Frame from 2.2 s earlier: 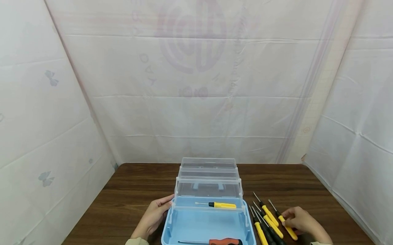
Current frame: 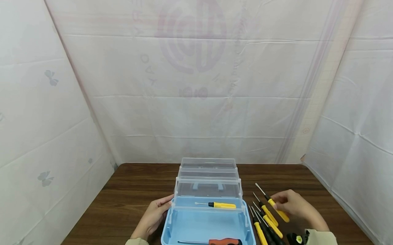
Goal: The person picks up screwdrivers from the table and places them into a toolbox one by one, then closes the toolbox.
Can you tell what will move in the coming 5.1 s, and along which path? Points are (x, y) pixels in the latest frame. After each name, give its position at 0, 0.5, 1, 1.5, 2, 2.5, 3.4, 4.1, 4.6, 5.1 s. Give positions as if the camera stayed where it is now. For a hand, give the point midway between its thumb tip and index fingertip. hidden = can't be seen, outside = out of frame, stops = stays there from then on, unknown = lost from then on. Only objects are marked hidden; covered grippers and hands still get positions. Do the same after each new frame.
yellow and black flathead screwdriver: (273, 204) (268, 201) (263, 197) (257, 195) (253, 195) (247, 193) (235, 192) (227, 194) (223, 196) (221, 197)
right hand: (268, 205) (263, 202) (257, 197) (251, 195) (246, 195) (240, 193) (229, 192) (221, 194) (219, 196) (218, 198)

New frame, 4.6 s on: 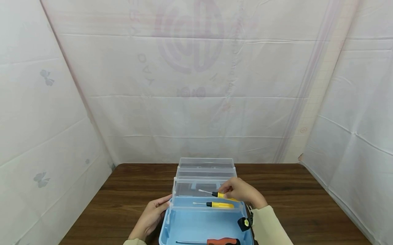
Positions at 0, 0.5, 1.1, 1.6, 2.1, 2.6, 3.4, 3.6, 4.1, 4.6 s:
right hand: (217, 196) (216, 197) (215, 200) (214, 202) (215, 203) (215, 199) (221, 195) (223, 194) (231, 194) (238, 195)

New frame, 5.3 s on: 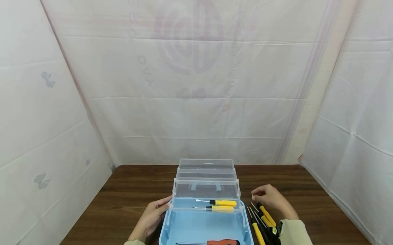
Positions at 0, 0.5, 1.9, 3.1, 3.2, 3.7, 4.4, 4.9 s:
right hand: (248, 198) (253, 202) (258, 210) (260, 213) (261, 213) (261, 211) (262, 207) (259, 205)

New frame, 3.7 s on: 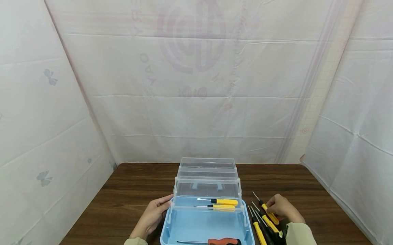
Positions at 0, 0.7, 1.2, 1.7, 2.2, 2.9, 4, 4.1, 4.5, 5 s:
yellow and black screwdriver: (266, 208) (266, 205) (264, 202) (261, 197) (260, 194) (256, 188) (248, 186) (247, 186) (243, 186) (238, 185)
right hand: (263, 211) (263, 206) (261, 204) (258, 200) (256, 196) (253, 191) (245, 188) (244, 188) (239, 188) (234, 187)

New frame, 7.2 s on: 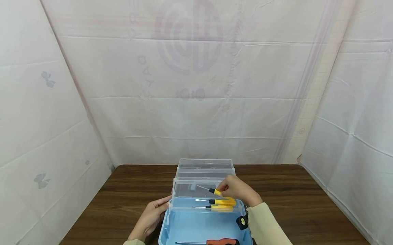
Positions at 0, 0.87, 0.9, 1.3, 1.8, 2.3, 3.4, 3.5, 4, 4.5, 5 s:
right hand: (214, 195) (211, 197) (211, 198) (210, 199) (211, 200) (211, 200) (216, 195) (217, 195) (223, 193) (230, 194) (238, 197)

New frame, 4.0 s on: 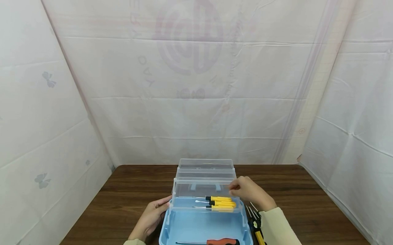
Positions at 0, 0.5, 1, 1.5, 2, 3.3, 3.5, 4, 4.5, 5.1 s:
right hand: (224, 193) (230, 193) (238, 197) (245, 203) (251, 209) (260, 219) (261, 220) (262, 222) stops

